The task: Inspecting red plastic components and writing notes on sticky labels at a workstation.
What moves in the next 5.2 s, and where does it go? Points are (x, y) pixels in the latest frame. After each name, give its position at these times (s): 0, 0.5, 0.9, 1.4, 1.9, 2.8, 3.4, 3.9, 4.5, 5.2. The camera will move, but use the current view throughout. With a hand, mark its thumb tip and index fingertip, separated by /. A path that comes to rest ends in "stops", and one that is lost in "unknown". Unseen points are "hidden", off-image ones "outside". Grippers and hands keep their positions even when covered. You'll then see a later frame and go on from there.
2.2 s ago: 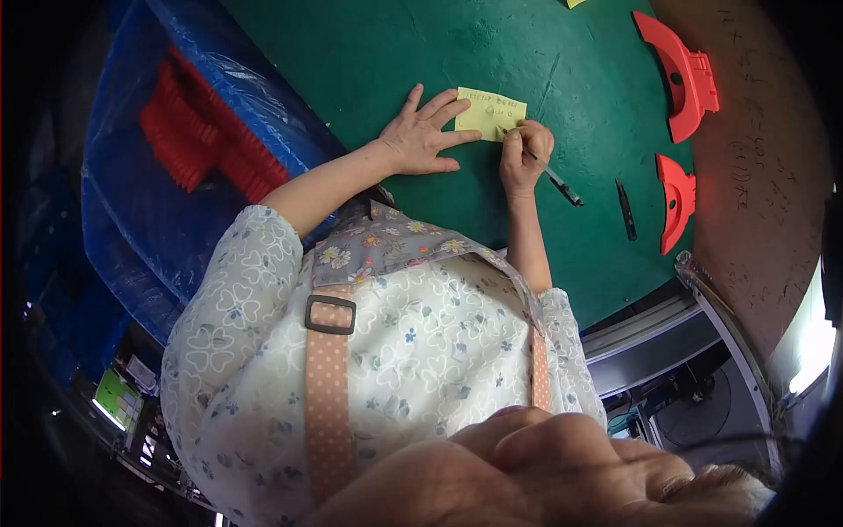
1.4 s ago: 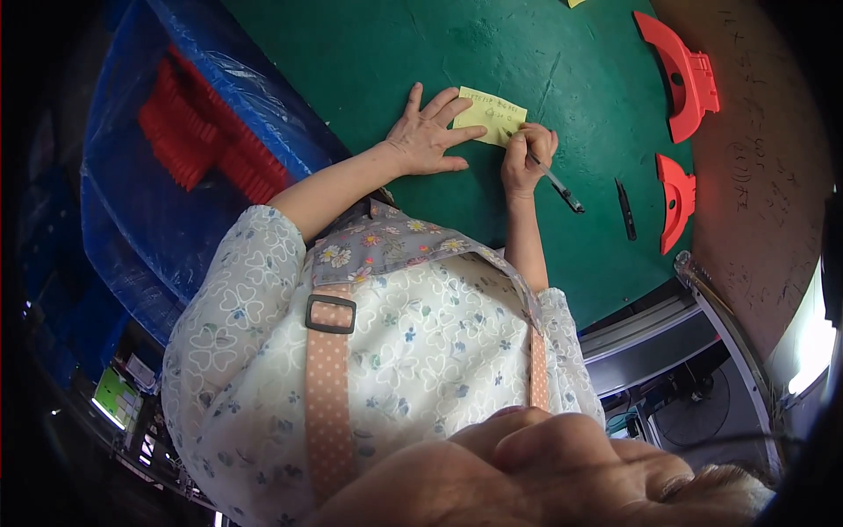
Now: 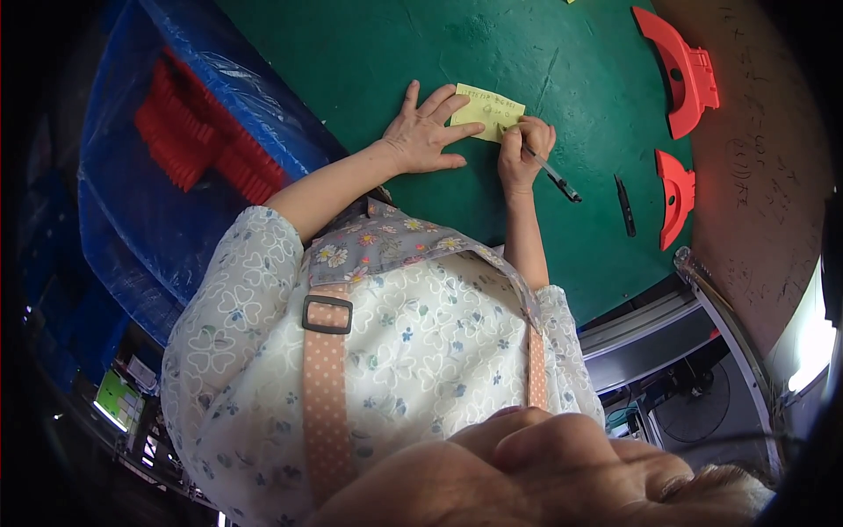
black and clear pen: (551, 171) (552, 172) (552, 169) (553, 171) (555, 170) (560, 170) (561, 173) (562, 171) (539, 180) (526, 159)
right hand: (510, 129)/(514, 130) (513, 129)/(515, 132) (512, 129)/(514, 132) (517, 129)/(519, 132) (520, 129)/(521, 133) (526, 130)/(527, 133) (529, 131)/(528, 133) (530, 132)/(528, 134) (515, 137)/(520, 140) (489, 116)/(496, 122)

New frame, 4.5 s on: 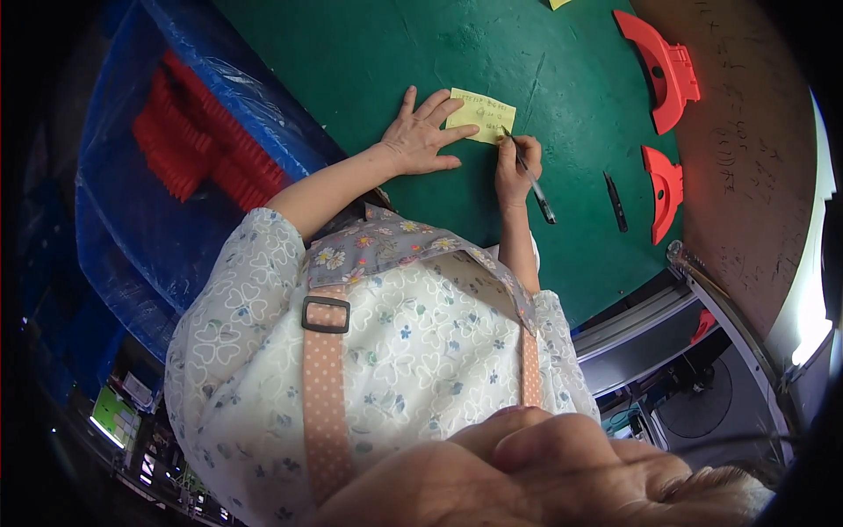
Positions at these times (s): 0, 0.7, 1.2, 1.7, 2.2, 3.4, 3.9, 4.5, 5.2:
black and clear pen: (532, 180) (519, 159) (516, 159) (513, 160) (511, 157) (517, 159) (518, 162) (530, 152) (512, 142)
right hand: (508, 140)/(512, 143) (482, 120)/(489, 125) (474, 120)/(483, 125) (473, 121)/(482, 126) (469, 121)/(480, 126) (479, 121)/(485, 126) (484, 122)/(489, 126) (528, 117)/(540, 107) (507, 115)/(519, 106)

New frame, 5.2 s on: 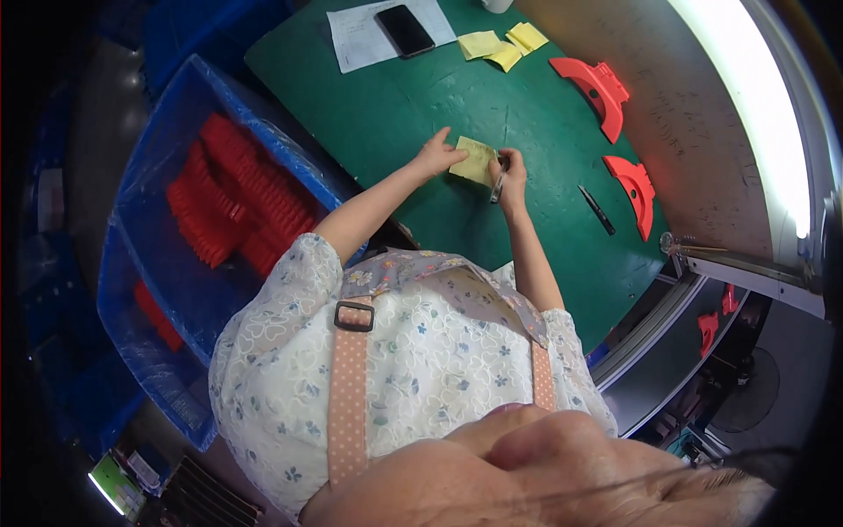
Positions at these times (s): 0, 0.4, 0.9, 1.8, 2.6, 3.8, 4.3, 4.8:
yellow paper note: (476, 162) (492, 144) (531, 105) stops
black and clear pen: (499, 182) (553, 178) (528, 209) (554, 207) (512, 209) (503, 204) (509, 192) (506, 193)
yellow paper note: (478, 45) (478, 45) (478, 45) (503, 130) (482, 192) (477, 175) (472, 176) (468, 180)
left hand: (462, 153)/(449, 130) (478, 140)/(480, 137) (501, 86)/(493, 60) (489, 130)/(495, 134) (476, 184)/(472, 177) (455, 208)/(472, 185) stops
right hand: (491, 161)/(498, 152) (547, 158)/(554, 153) (537, 192)/(546, 180) (545, 177)/(548, 173) (499, 184)/(506, 177) (490, 173)/(496, 159) (477, 168)/(481, 170) (475, 169)/(479, 172)

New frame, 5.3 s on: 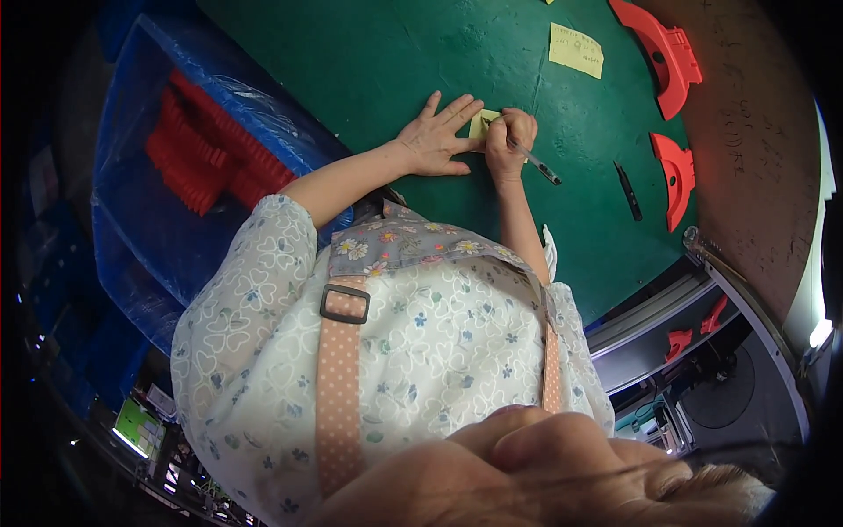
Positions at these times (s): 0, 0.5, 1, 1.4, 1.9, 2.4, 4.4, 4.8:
black and clear pen: (529, 157) (532, 158) (522, 166) (537, 161) (536, 160) (537, 161) (548, 154) (549, 157)
right hand: (497, 121)/(501, 125) (500, 121)/(503, 125) (503, 120)/(511, 118) (506, 124)/(507, 126) (503, 123)/(507, 127) (507, 123)/(508, 126) (511, 121)/(515, 125) (517, 122)/(519, 126)

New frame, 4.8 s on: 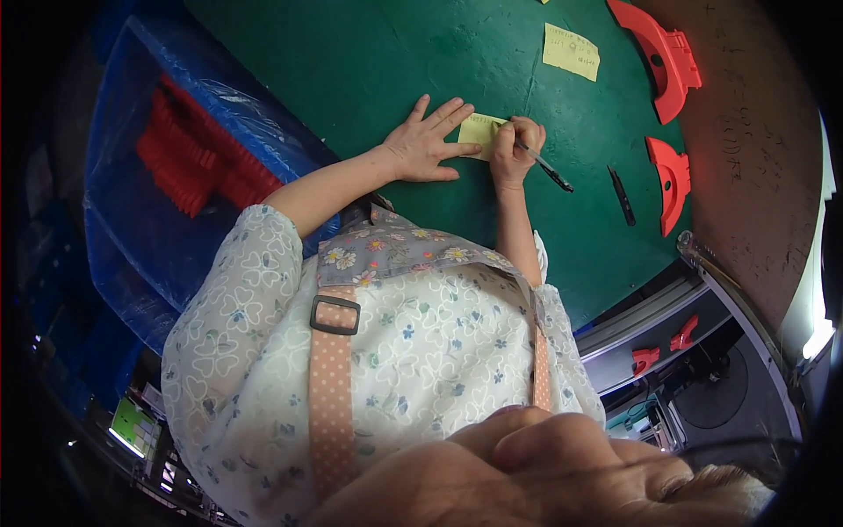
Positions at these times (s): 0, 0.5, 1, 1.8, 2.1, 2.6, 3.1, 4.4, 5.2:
black and clear pen: (541, 161) (541, 160) (543, 164) (523, 129) (488, 160) (478, 172) (478, 169) (556, 183) (557, 195)
yellow paper note: (482, 136) (482, 136) (483, 139) (462, 119) (477, 114) (486, 112) (480, 104) (495, 155) (501, 160)
left hand: (452, 174)/(478, 150) (452, 174)/(478, 150) (453, 177)/(479, 151) (429, 152)/(452, 127) (436, 143)/(461, 119) (445, 137)/(469, 115) (441, 130)/(462, 109) (469, 188)/(484, 162) (481, 184)/(499, 156)
right hand: (508, 124)/(511, 129) (504, 124)/(509, 128) (506, 128)/(511, 130) (509, 106)/(517, 109) (496, 143)/(510, 135) (485, 156)/(497, 141) (481, 158)/(493, 141) (524, 145)/(529, 149) (529, 154)/(532, 158)

